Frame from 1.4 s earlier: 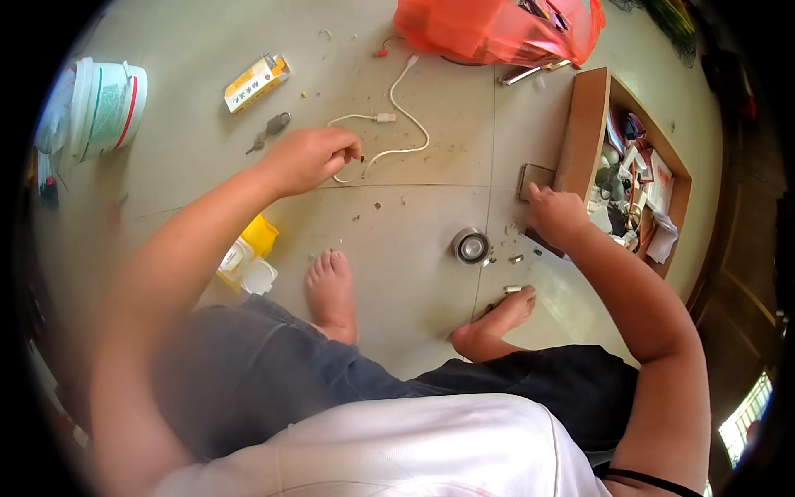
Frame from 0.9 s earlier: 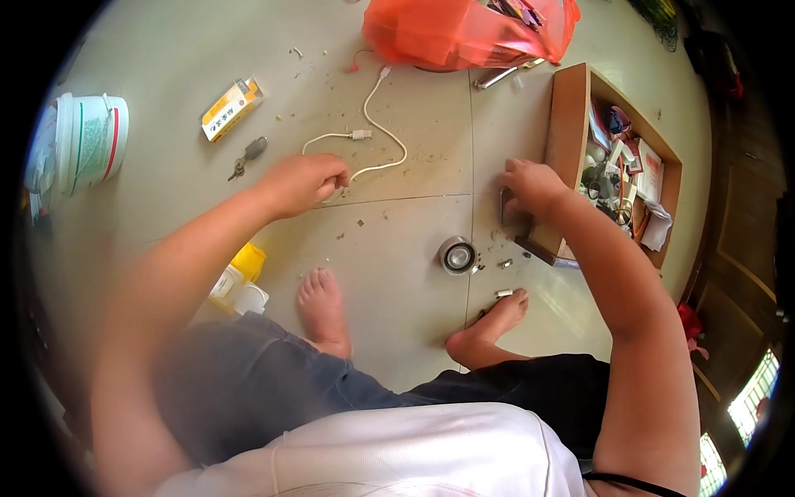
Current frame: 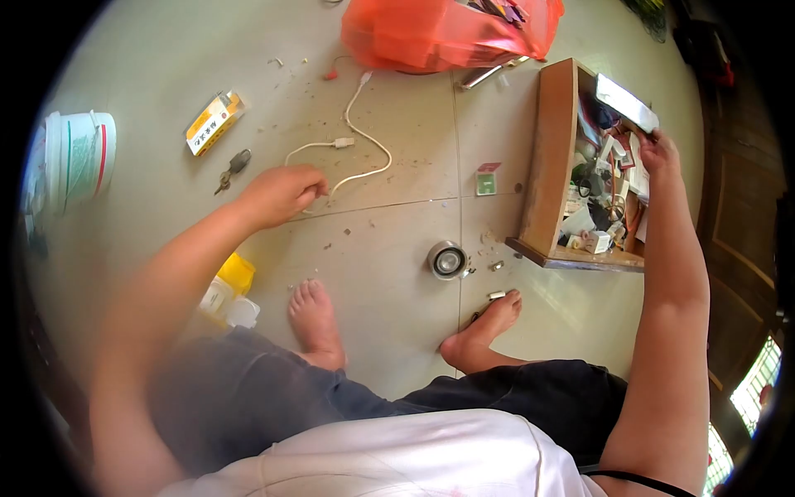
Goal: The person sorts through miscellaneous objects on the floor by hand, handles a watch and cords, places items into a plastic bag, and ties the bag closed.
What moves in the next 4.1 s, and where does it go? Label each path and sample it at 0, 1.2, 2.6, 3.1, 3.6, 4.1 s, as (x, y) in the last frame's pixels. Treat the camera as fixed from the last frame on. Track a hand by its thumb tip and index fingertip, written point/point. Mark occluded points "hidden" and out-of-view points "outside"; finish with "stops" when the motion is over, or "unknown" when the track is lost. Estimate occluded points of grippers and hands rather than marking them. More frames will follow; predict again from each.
flat silver rectangular case: (625, 103) (598, 109) stops
green and pink sachets: (487, 179) (453, 157) (642, 82) hidden hidden hidden
white USB cable: (384, 165) (384, 165) (384, 165) (384, 165) (349, 169) (347, 156)
left hand: (312, 191)/(319, 190) (307, 192)/(319, 188) (300, 184)/(310, 186) (329, 191)/(324, 148) (307, 174)/(315, 156) (317, 170)/(322, 165)
right hand: (654, 126)/(651, 120) (462, 157)/(457, 159) (642, 89)/(637, 83) (485, 163)/(475, 144) (359, 186)/(346, 146) (370, 171)/(372, 162)

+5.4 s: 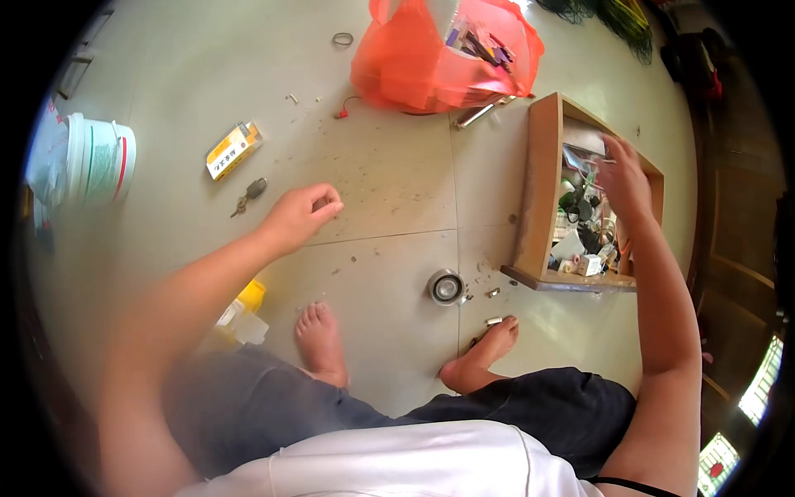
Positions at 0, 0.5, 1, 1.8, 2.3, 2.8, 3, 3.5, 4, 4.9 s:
hairbrush with silver handle: (482, 112) (507, 111) (507, 120) (563, 166) (611, 213) (592, 160) stops
round metal cup: (446, 287) (446, 287) (446, 287) (446, 287) (446, 287) (445, 275) (445, 269) (492, 54) (475, 47) hidden
red earphones: (342, 113) (342, 113) (342, 113) (342, 113) (342, 113) (342, 113) (342, 113) (342, 113) (342, 113) (373, 244)
thin black headband: hidden hidden hidden (423, 126) (423, 126) (423, 126) (423, 126) (423, 126) (423, 126) (345, 216)
left hand: (338, 206)/(332, 213) (344, 221)/(352, 216) (340, 224)/(345, 222) (335, 227)/(342, 224) (330, 233)/(335, 231) (338, 228)/(344, 226) (331, 225)/(337, 223) (335, 223)/(341, 220) (331, 148)/(340, 128) (334, 292)/(337, 287)
right hand: (600, 163)/(603, 140) (481, 141)/(474, 131) (493, 152)/(482, 141) (597, 195)/(599, 191) (614, 207)/(610, 197) (445, 307)/(423, 285) (448, 285)/(436, 263) (487, 56)/(491, 40) (467, 237)/(458, 224) (388, 236)/(390, 230)

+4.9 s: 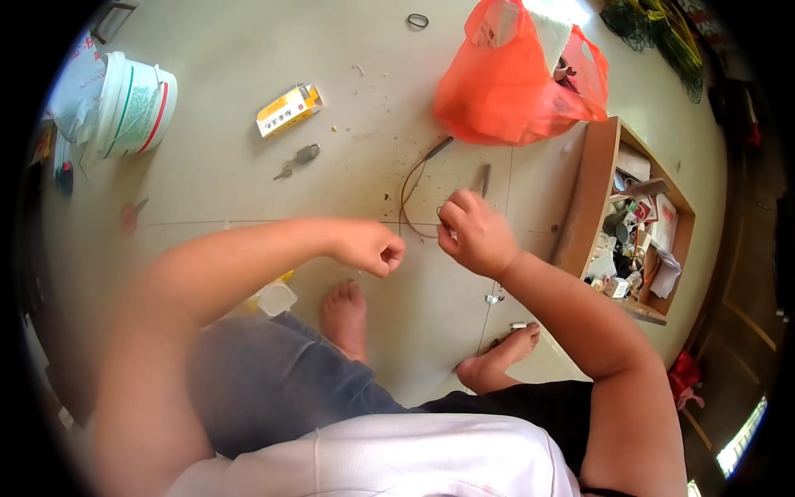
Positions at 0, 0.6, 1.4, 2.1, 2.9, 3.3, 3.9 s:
red earphones: (429, 231) (448, 229) (660, 238) hidden hidden hidden hidden
thin black headband: (405, 199) (412, 211) (664, 225) (651, 229) stops
keys with gray fob: (299, 159) (299, 159) (299, 159) (414, 194) hidden hidden hidden
small yellow and white box: (289, 109) (289, 109) (289, 109) (289, 109) (319, 100) (446, 197) (623, 189)
left hand: (381, 274)/(384, 269) (444, 227)/(446, 218) (323, 130)/(331, 123) (427, 193)/(429, 171) (310, 127)/(298, 90) (429, 225)/(451, 165) (249, 164)/(244, 135)
right hand: (446, 227)/(449, 220) (453, 237)/(446, 229) (674, 257)/(670, 265) (459, 180)/(433, 205) (626, 213)/(625, 198) (463, 204)/(465, 171) (619, 207)/(619, 206)

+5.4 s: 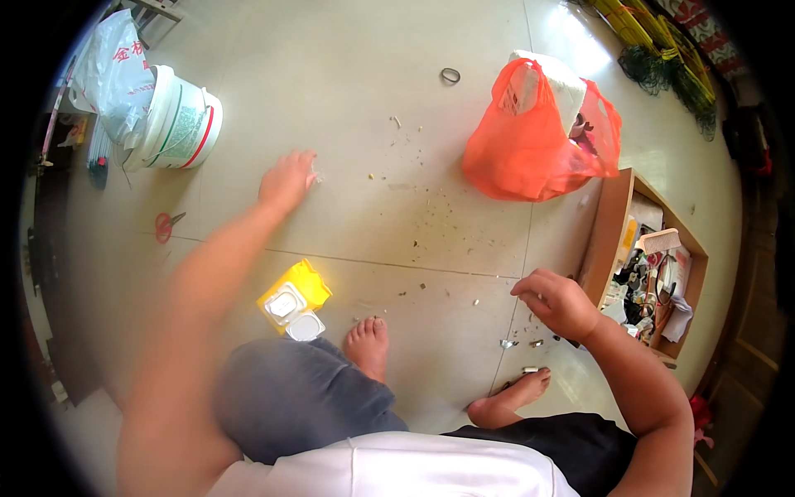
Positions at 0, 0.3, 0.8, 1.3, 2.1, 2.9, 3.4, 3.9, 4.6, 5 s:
red plastic bag: (539, 137) (539, 137) (539, 137) (539, 137) (516, 169) (499, 184) (499, 196) (502, 198) (499, 182) (517, 177)
small black band: (450, 76) (450, 76) (461, 160) (468, 263) hidden hidden hidden hidden hidden hidden
left hand: (314, 179)/(312, 157) (360, 138)/(364, 116) (441, 91)/(448, 84) (477, 258)/(487, 247) (515, 74)/(533, 66) (503, 103)/(507, 95) (502, 109)/(517, 109) (516, 125)/(533, 127) (451, 112)/(464, 110) (481, 152)/(503, 148)
right hand: (527, 298)/(519, 293) (525, 306)/(517, 301) (511, 318)/(504, 313) (501, 230)/(471, 238) (549, 371)/(545, 361) (543, 365)/(543, 361) (536, 366)/(540, 359) (502, 380)/(505, 386) (545, 342)/(546, 339) (605, 197)/(597, 178)

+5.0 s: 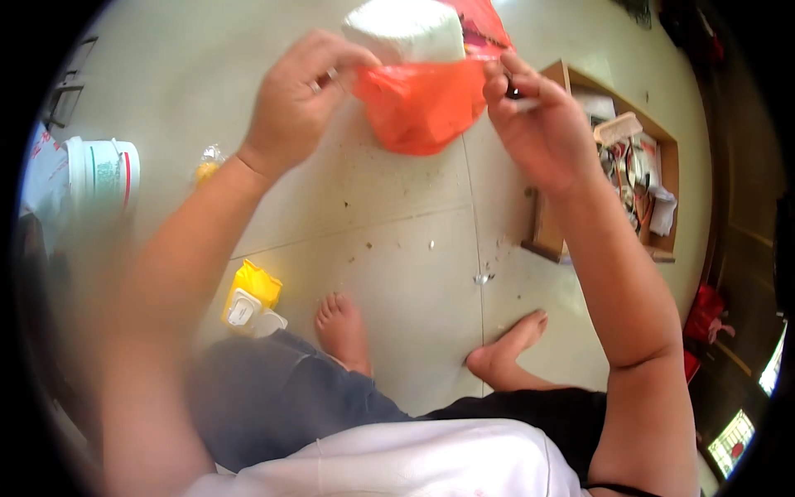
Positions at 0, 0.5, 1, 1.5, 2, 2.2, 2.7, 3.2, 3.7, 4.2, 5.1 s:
red plastic bag: (425, 97) (422, 85) (426, 111) (422, 126) (426, 125) (427, 119) (432, 104) (420, 106) (416, 111) (416, 109) (426, 103)
shiny metal clip: (483, 278) (483, 278) (483, 278) (487, 267) (490, 256) hidden hidden hidden hidden hidden hidden
small brown coin: (528, 191) (528, 191) (528, 191) (528, 191) (528, 191) (528, 191) hidden hidden hidden (531, 213) hidden
left hand: (348, 75)/(369, 61) (337, 92)/(358, 82) (336, 90)/(352, 84) (341, 98)/(356, 91) (345, 104)/(360, 95) (343, 106)/(357, 96) (359, 104)/(376, 97) (333, 81)/(346, 76) (323, 98)/(335, 93) (323, 110)/(335, 105) (336, 111)/(349, 104)
right hand: (522, 77)/(504, 58) (509, 2)/outside (623, 123)/(621, 119) (485, 288)/(481, 283) (493, 260)/(493, 242) (498, 258)/(498, 250) (453, 20)/outside (521, 187)/(519, 184) (531, 171)/(527, 168) (541, 215)/(543, 206) (534, 214)/(533, 211)

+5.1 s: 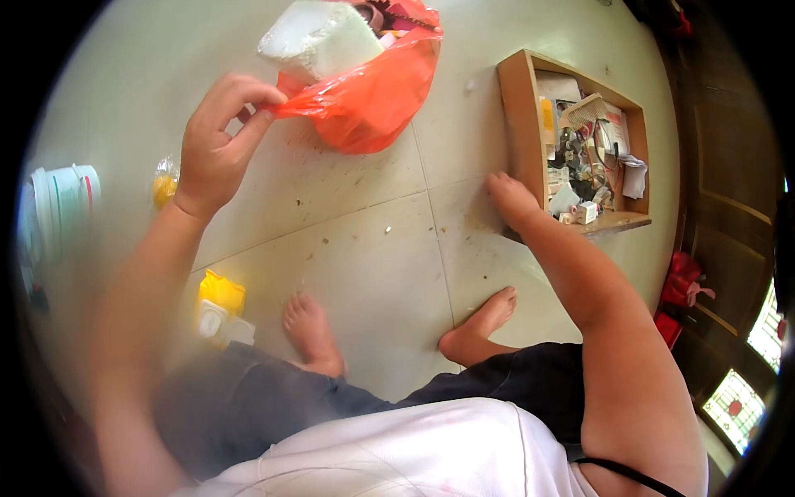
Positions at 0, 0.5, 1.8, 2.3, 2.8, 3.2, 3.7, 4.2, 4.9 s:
red plastic bag: (366, 89) (375, 79) (374, 62) (357, 58) (293, 100) (297, 165) (262, 205) (246, 199) (284, 193)
round metal cup: (368, 16) (374, 12) (364, 2) outside (320, 52) (304, 107) (289, 175) (282, 235) (341, 209)
left hand: (267, 112)/(278, 102) (272, 114)/(280, 107) (286, 106)/(302, 96) (293, 98)/(309, 89) (202, 61)/(220, 37) (269, 117)/(283, 112) (281, 94)/(271, 77) (252, 92)/(253, 94) (225, 107)/(247, 90)
right hand: (495, 193)/(493, 190) (489, 199)/(494, 193) (468, 105)/(467, 94) outside (416, 24)/(406, 42) (318, 77)/(295, 87) (278, 111)/(271, 72) (266, 118)/(261, 84) (224, 124)/(257, 105)

